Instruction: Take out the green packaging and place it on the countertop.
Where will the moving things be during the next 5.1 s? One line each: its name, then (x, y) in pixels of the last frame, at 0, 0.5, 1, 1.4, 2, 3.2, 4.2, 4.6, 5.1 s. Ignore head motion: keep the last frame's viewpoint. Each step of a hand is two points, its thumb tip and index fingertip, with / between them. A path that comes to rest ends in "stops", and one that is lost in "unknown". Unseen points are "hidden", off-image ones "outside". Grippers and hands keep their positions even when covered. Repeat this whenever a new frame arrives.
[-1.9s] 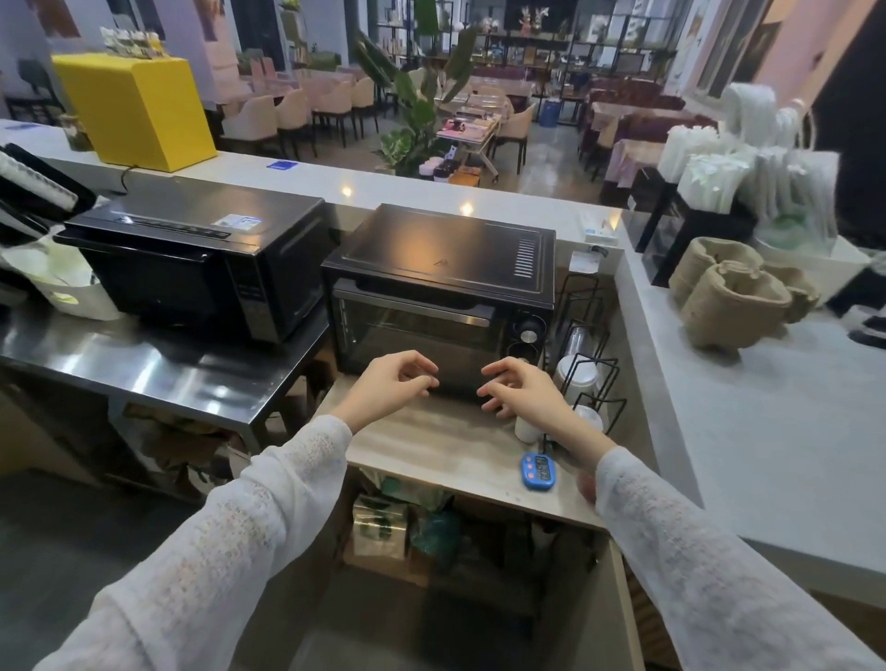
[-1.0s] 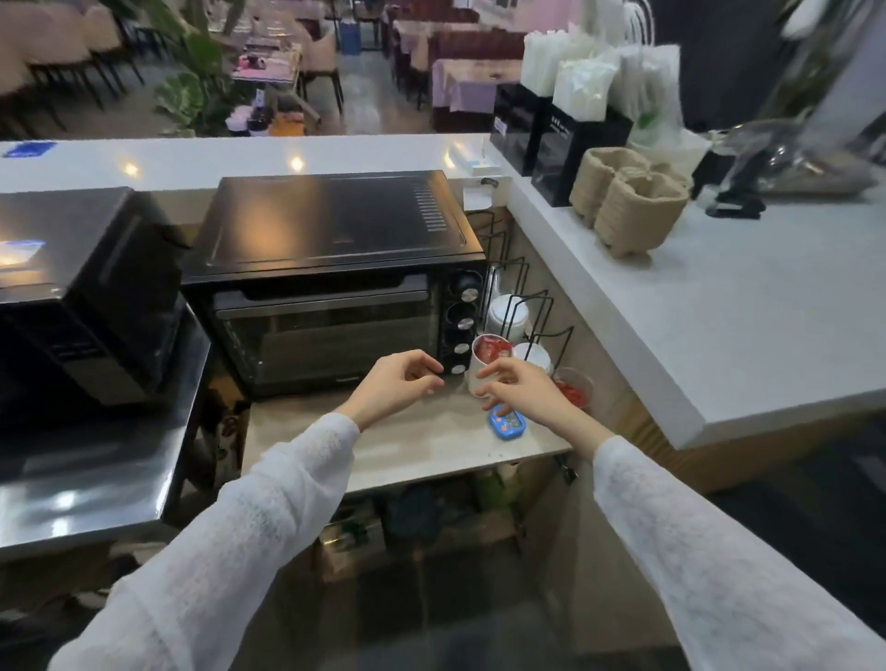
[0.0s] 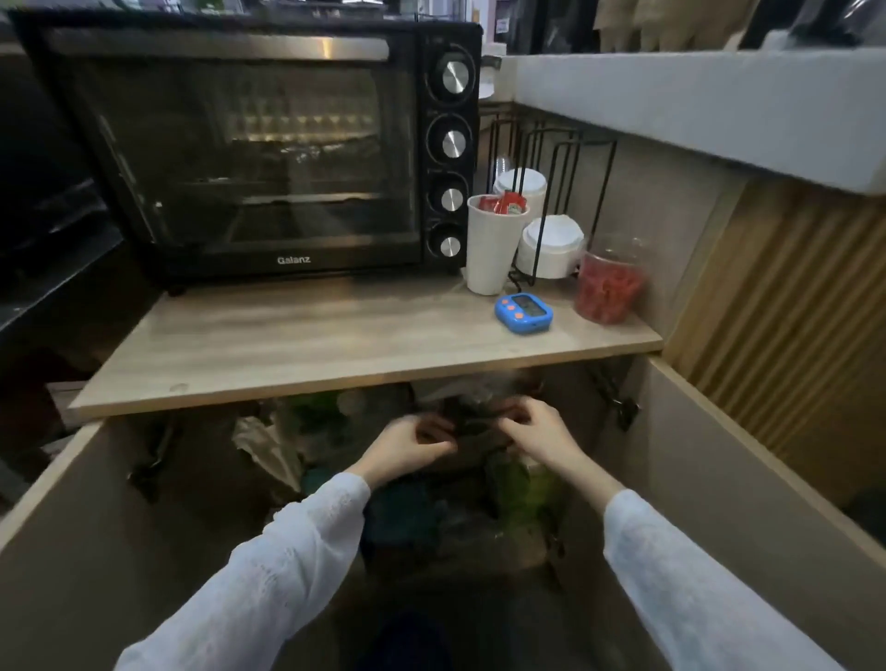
stack of green cardboard cup sleeves: (509, 484) (509, 484) (509, 484) (502, 476) (504, 473) (463, 478) (469, 493) (474, 501) (477, 493)
left hand: (455, 450)/(456, 436) (448, 518)/(441, 492) (463, 514)/(459, 497) (495, 511)/(492, 485) (508, 509)/(502, 477) (473, 506)/(461, 437) (487, 517)/(480, 456) (490, 517)/(492, 453) (499, 510)/(501, 452)
right hand: (499, 425)/(496, 417) (502, 500)/(502, 487) (517, 503)/(533, 496) (509, 484)/(521, 490) (511, 478)/(512, 484) (457, 463)/(471, 447) (456, 502)/(439, 472) (470, 502)/(442, 478) (469, 478)/(446, 467)

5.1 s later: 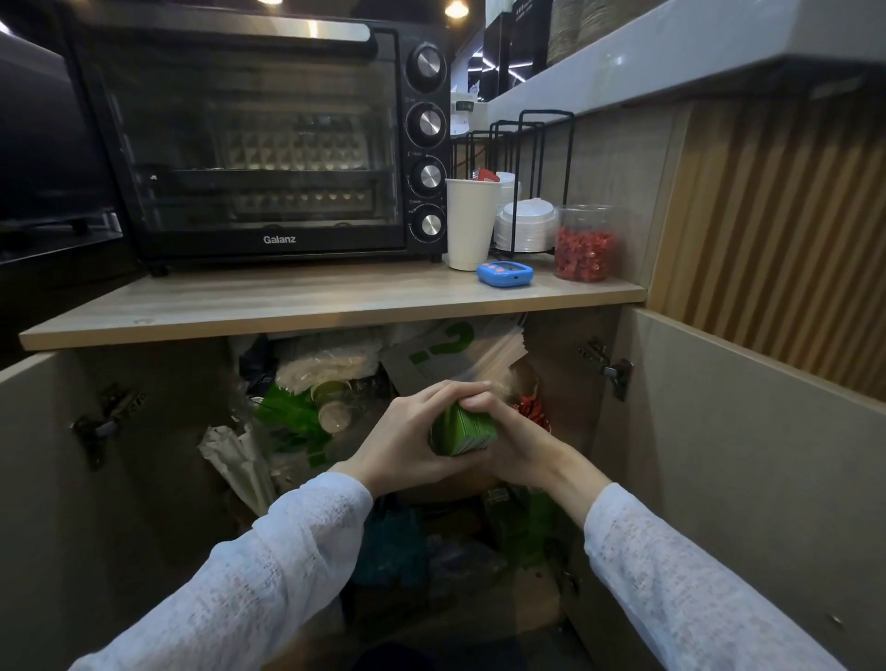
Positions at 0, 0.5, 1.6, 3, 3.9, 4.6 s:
stack of green cardboard cup sleeves: (464, 429) (464, 416) (470, 390) outside outside outside
left hand: (489, 449)/(487, 382) (492, 434)/(479, 377) (480, 445)/(482, 344) outside outside outside
right hand: (454, 413)/(429, 411) (451, 466)/(434, 423) (449, 399)/(441, 383) outside outside outside

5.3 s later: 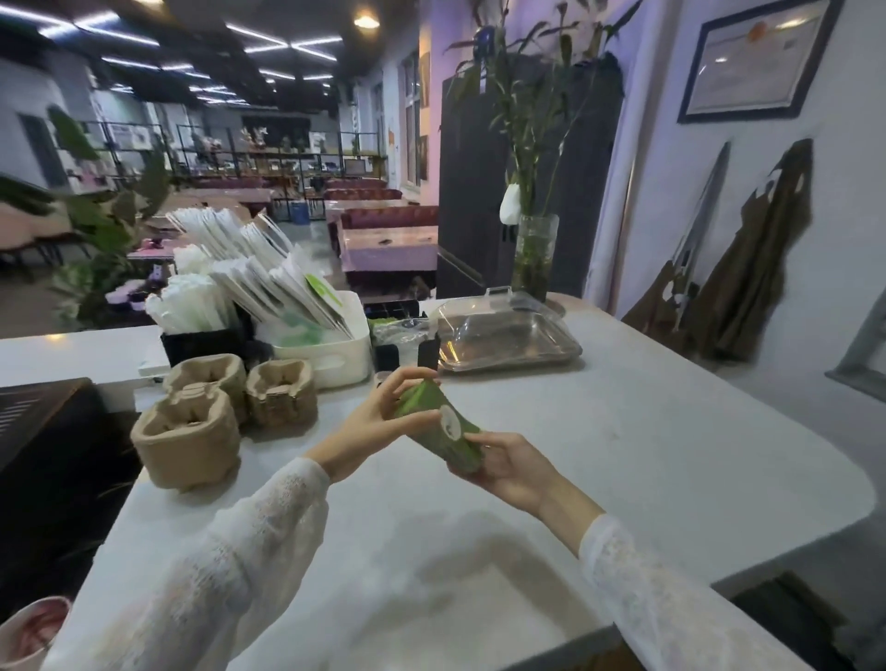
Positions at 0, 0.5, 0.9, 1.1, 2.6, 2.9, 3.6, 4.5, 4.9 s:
stack of green cardboard cup sleeves: (440, 426) (430, 421) (425, 422) (425, 421) (425, 353) (424, 341) (433, 281) (423, 316) (412, 316)
left hand: (437, 411)/(438, 378) (414, 428)/(417, 405) (413, 432)/(416, 406) (412, 428)/(414, 410) (444, 373)/(426, 360) (440, 360)/(422, 345) (405, 305)/(403, 315) (408, 340)/(400, 325) (408, 338)/(393, 309)
right hand: (462, 439)/(441, 429) (453, 424)/(448, 405) (446, 429)/(429, 405) (443, 426)/(430, 406) (423, 345)/(430, 335) (422, 337)/(430, 332) (439, 274)/(444, 273) (424, 310)/(431, 303) (406, 324)/(414, 305)

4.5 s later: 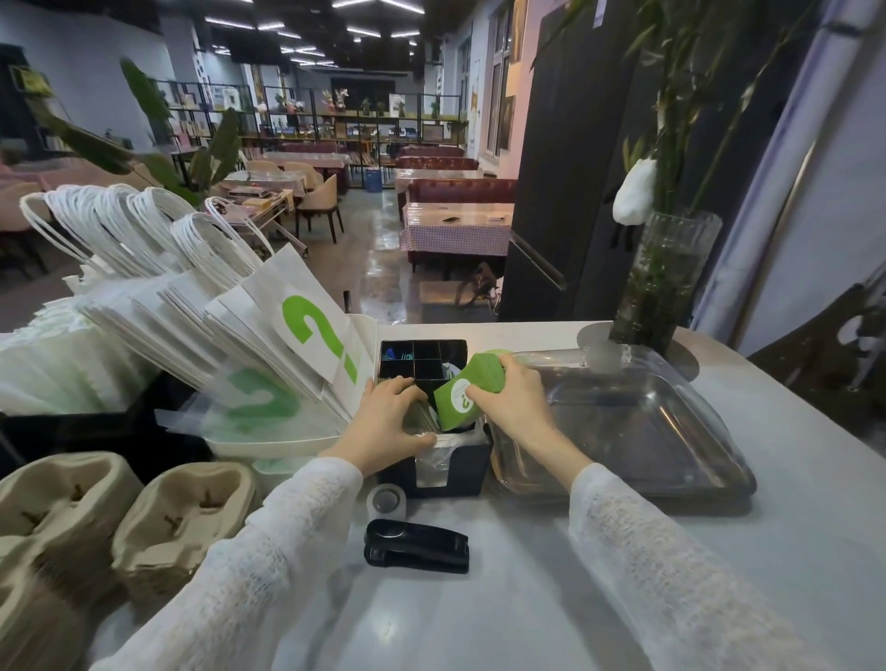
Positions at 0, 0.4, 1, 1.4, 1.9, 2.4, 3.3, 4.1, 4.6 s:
stack of green cardboard cup sleeves: (467, 392) (449, 387) (432, 398) (429, 401) (445, 404) (456, 408) (440, 404) (443, 402) (431, 397)
left hand: (435, 434)/(427, 398) (435, 433)/(417, 371) (435, 428)/(421, 373) (435, 432)/(409, 362) (437, 432)/(430, 374) (444, 433)/(452, 370) (440, 431)/(430, 369) (439, 435)/(428, 371) (379, 406)/(400, 383)
right hand: (469, 384)/(483, 367) (437, 400)/(455, 365) (425, 424)/(437, 385) (446, 394)/(441, 377) (483, 408)/(454, 377) (488, 406)/(455, 372) (471, 414)/(446, 363) (474, 408)/(454, 364) (448, 403)/(461, 378)

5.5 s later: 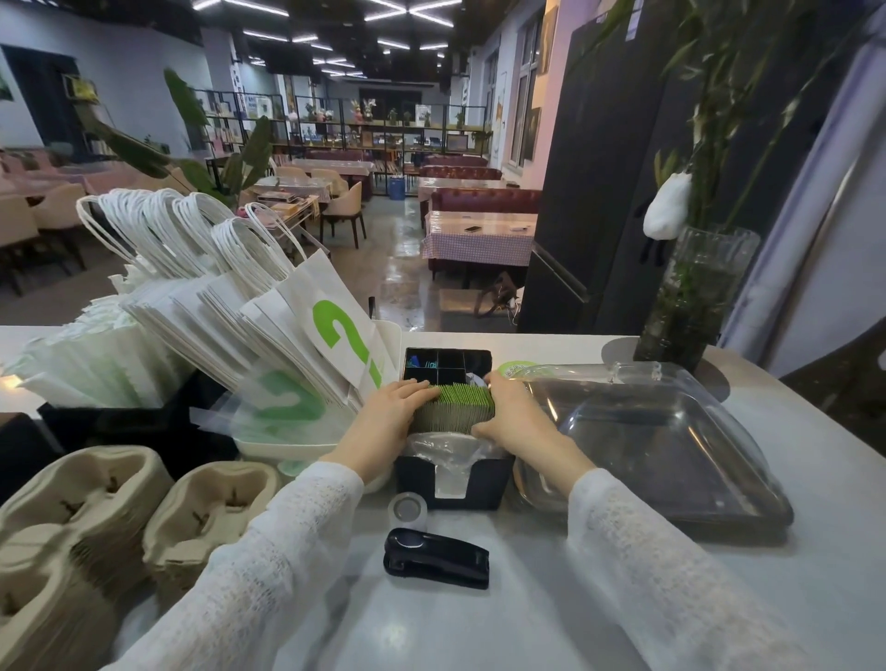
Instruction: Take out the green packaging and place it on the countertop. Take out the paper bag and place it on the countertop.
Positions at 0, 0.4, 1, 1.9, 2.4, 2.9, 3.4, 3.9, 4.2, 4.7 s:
left hand: (403, 420)/(435, 383) (399, 422)/(444, 381) (371, 423)/(391, 396) outside unknown
right hand: (478, 423)/(483, 378) (504, 437)/(469, 390) (536, 426)/(514, 400) outside/(503, 656) outside unknown

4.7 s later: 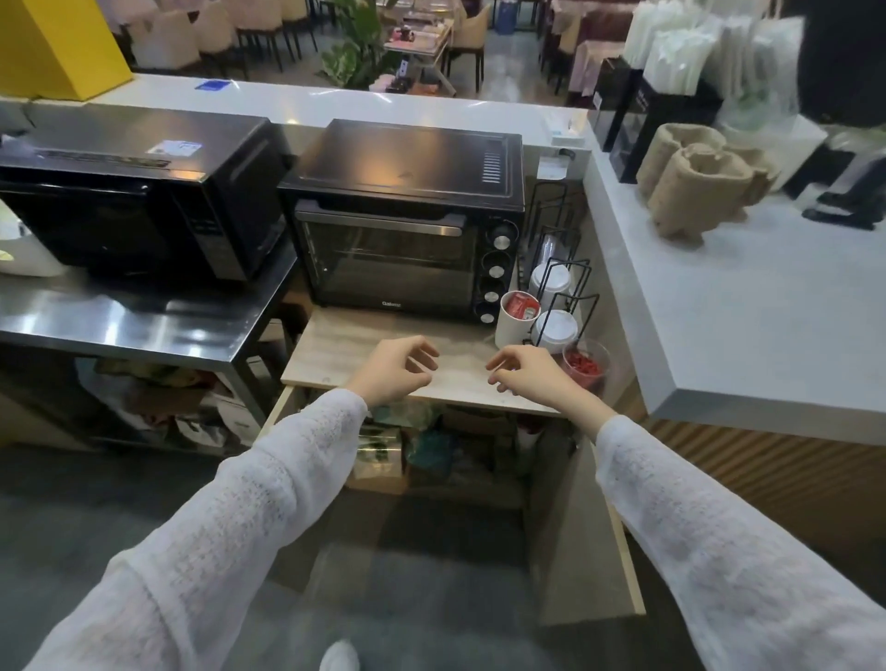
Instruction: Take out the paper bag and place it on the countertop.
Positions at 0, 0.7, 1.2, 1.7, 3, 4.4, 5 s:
stack of white paper bags with green question mark: hidden hidden (484, 384) (484, 384) (483, 379) (463, 441) (464, 476)
left hand: (425, 376)/(435, 359) (428, 442)/(434, 432) (421, 443)/(423, 440) (423, 415)/(424, 419) (438, 423)/(437, 404) (414, 415)/(424, 410) (435, 444)/(431, 434)
right hand: (501, 377)/(490, 372) (447, 430)/(442, 432) (451, 439)/(452, 439) (465, 414)/(475, 412) (479, 391)/(499, 388) (480, 467)/(495, 438) (476, 497)/(496, 464)

